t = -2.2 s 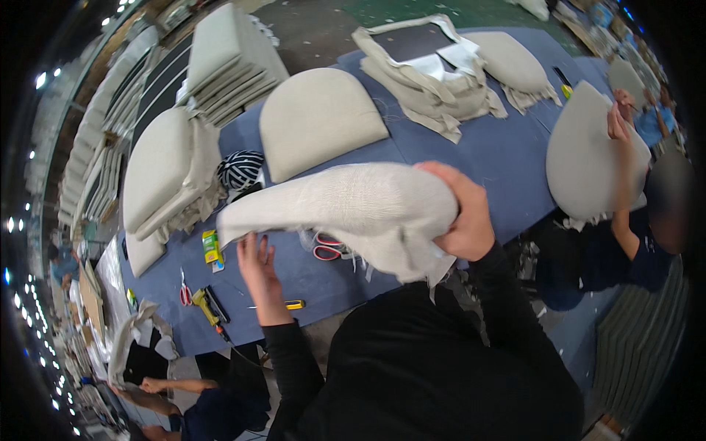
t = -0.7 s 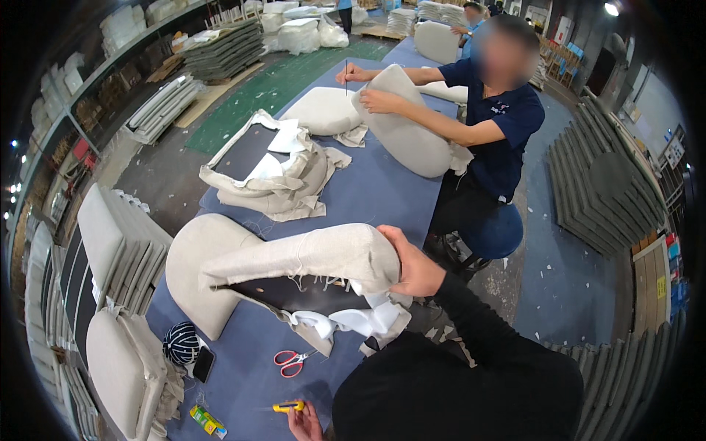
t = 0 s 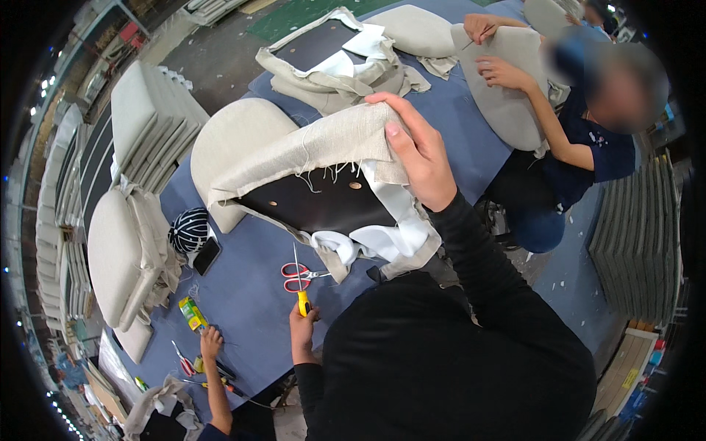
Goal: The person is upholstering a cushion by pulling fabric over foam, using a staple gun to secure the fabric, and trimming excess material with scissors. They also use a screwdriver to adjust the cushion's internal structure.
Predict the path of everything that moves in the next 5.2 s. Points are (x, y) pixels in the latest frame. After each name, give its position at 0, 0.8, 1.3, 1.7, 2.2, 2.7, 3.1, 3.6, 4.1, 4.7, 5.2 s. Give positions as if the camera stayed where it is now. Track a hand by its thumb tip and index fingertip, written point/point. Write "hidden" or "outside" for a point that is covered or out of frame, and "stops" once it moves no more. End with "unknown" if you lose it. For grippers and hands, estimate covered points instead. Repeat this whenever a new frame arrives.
beige fabric-covered seat cushion with black base: (325, 187) (325, 223) (332, 283) (332, 276) (309, 267) (304, 257) (290, 254) (270, 261) (250, 263) (239, 251) (249, 292)
long yellow-handled screwdriver: (302, 292) (279, 308) stops
left hand: (317, 309)/(312, 306) (258, 294)/(264, 299) (345, 295)/(352, 260) (326, 295)/(334, 270) (289, 297)/(292, 270) (288, 290)/(291, 268) (268, 282)/(278, 262) (243, 242)/(239, 221) (251, 262)/(226, 243) (249, 262)/(232, 244) (227, 298)/(229, 262)
right hand: (391, 128)/(374, 103) (395, 164)/(356, 122) (327, 193)/(285, 188) (318, 197)/(278, 194) (301, 230)/(267, 216) (297, 232)/(261, 222) (291, 229)/(262, 219) (285, 207)/(266, 191) (255, 280)/(230, 234) (247, 244)/(235, 232) (277, 308)/(257, 304)

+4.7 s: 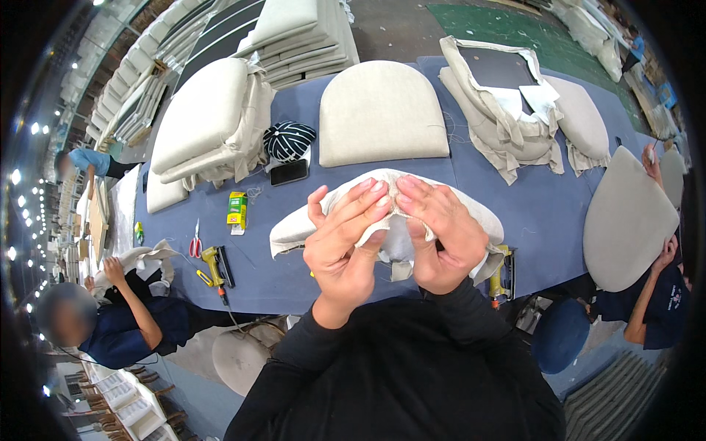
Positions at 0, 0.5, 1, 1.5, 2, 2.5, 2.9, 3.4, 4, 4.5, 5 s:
beige fabric-covered seat cushion with black base: (388, 215) (368, 255) (373, 284) (376, 283) (379, 263) (385, 278) (365, 233) (388, 243) (393, 301) stops
small pale wax block: hidden hidden hidden hidden hidden hidden hidden hidden (537, 275) (441, 333) (438, 329)
left hand: (386, 229)/(385, 203) (353, 251)/(363, 214) (343, 322)/(366, 304) (358, 293)/(370, 288) (366, 272)/(363, 230) (399, 320)/(374, 244) (241, 257)/(232, 223) (310, 285)/(270, 231) (438, 322)/(424, 280) (428, 327)/(424, 291) (427, 327)/(423, 290)
right hand: (401, 215)/(400, 198) (376, 282)/(370, 271) (371, 335)/(368, 337) (381, 321)/(376, 327) (388, 292)/(386, 295) (374, 304)/(377, 318) (420, 289)/(413, 281) (441, 248)/(448, 243) (530, 283)/(532, 294) (437, 341)/(453, 351) (432, 335)/(460, 347)

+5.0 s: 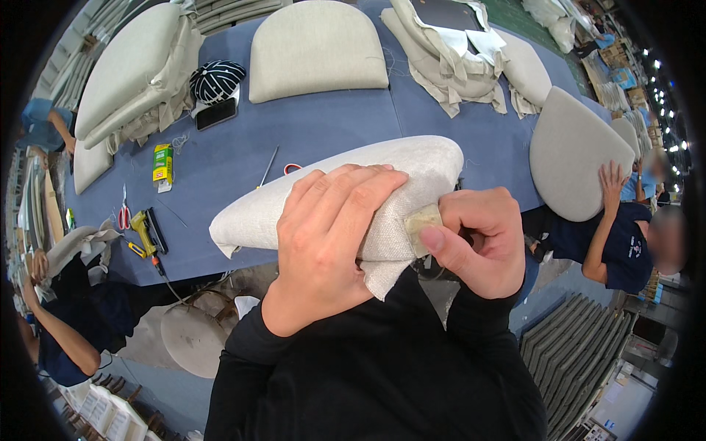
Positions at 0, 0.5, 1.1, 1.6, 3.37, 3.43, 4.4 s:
beige fabric-covered seat cushion with black base: (364, 198) (375, 196) (363, 185) (355, 173) (380, 119) (384, 116) (406, 98)
yellow pneumatic staple gun: (458, 189) (458, 189) (458, 189) (458, 189) (441, 183) (450, 181) (454, 172)
left hand: (403, 233)/(399, 175) (405, 229)/(399, 170) (413, 225)/(389, 164) (393, 208)/(384, 151) (369, 57)/(328, 32) (373, 56)/(330, 28) (345, 69)/(362, 40)
right hand: (419, 234)/(452, 249) (416, 226)/(456, 245) (414, 227)/(457, 244) (407, 214)/(451, 233) (439, 195)/(450, 180) (441, 180)/(443, 170) (415, 159)/(387, 150)

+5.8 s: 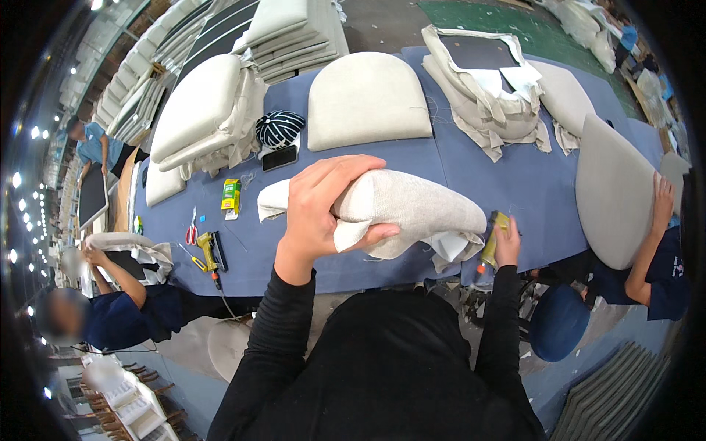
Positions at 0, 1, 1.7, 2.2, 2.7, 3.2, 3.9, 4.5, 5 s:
beige fabric-covered seat cushion with black base: (381, 209) (412, 200) (479, 223) (474, 194) (416, 160) (438, 168) (435, 161) (447, 168) (454, 173)
yellow pneumatic staple gun: (494, 237) (485, 256) stops
left hand: (395, 219)/(377, 164) (252, 188)/(292, 159) (328, 225)/(325, 223) (319, 260)/(317, 256) (338, 229)/(335, 221) (372, 173)/(361, 176) (425, 229)/(414, 224) (429, 236)/(427, 237) (447, 234)/(436, 235)
right hand: (495, 227)/(509, 216) (547, 242)/(550, 226) (599, 200)/(580, 188) (591, 180)/(593, 165) (477, 104)/(494, 103) (422, 99)/(450, 80) (438, 77)/(465, 81) (453, 76)/(484, 85) (491, 83)/(515, 88)

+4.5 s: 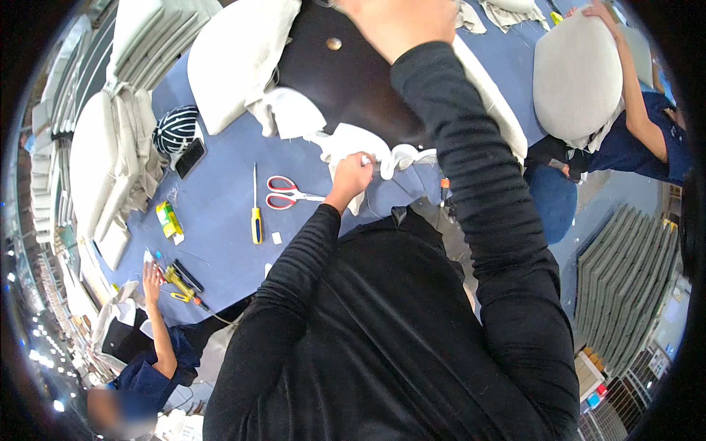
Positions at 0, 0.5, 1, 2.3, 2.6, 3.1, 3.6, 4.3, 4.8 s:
beige fabric-covered seat cushion with black base: (364, 88) (376, 90) (383, 115) (375, 248) (375, 248) (375, 248) (375, 248) (375, 248) (391, 147)
long yellow-handled screwdriver: (256, 209) (256, 209) (256, 209) (256, 209) (256, 209) (259, 221) (262, 231) (329, 38) (183, 73)
tuft of white batting: hidden hidden (271, 138) (325, 128) (277, 115) (385, 130) (345, 119) (364, 78) (266, 33)
left hand: (374, 166)/(373, 167) (393, 158)/(382, 161) (280, 143)/(290, 116) (309, 119)/(303, 121) (245, 107)/(254, 109) (217, 147)/(222, 144) (268, 231)/(259, 221) (353, 59)/(337, 55) (250, 50)/(236, 30)
right hand: outside outside (450, 89)/(476, 43) (340, 153)/(352, 141) (363, 137)/(358, 139) (380, 131)/(364, 159) (336, 132)/(345, 141) (406, 126)/(405, 105) (440, 163)/(436, 127)

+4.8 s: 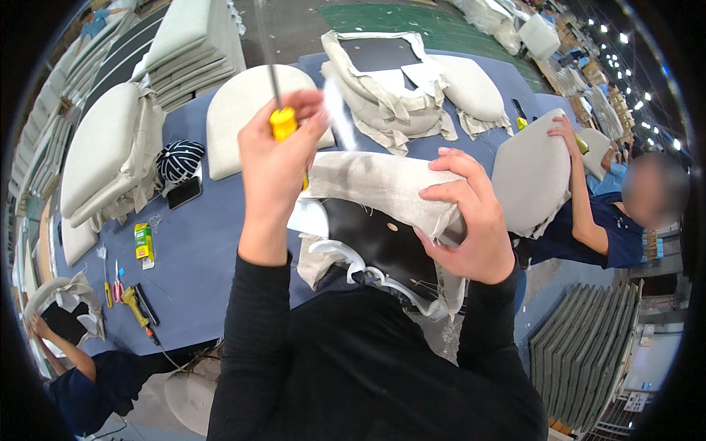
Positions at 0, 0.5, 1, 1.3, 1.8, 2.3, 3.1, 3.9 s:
beige fabric-covered seat cushion with black base: (381, 220) (373, 219) (372, 216) (370, 214) (369, 213) (369, 213) (372, 220) (381, 245)
long yellow-handled screwdriver: (281, 110) (363, 206) (367, 233) (368, 237) (364, 231) (365, 235) (363, 243) (347, 284)
tuft of white batting: (338, 112) (390, 229) (423, 220) (425, 216) (416, 217) (425, 208) (435, 209) hidden
left hand: (326, 119)/(318, 100) (377, 223)/(378, 206) (357, 246)/(359, 235) (355, 249)/(359, 236) (356, 242)/(358, 229) (353, 246)/(354, 236) (356, 251)/(356, 242) (336, 286)/(341, 274)
right hand: (424, 225)/(429, 197) (428, 163)/(428, 164) (428, 180)/(436, 175) (435, 172)/(438, 172) (433, 196)/(430, 188) (440, 171)/(433, 166) (442, 176)/(436, 174) (421, 308)/(414, 217)

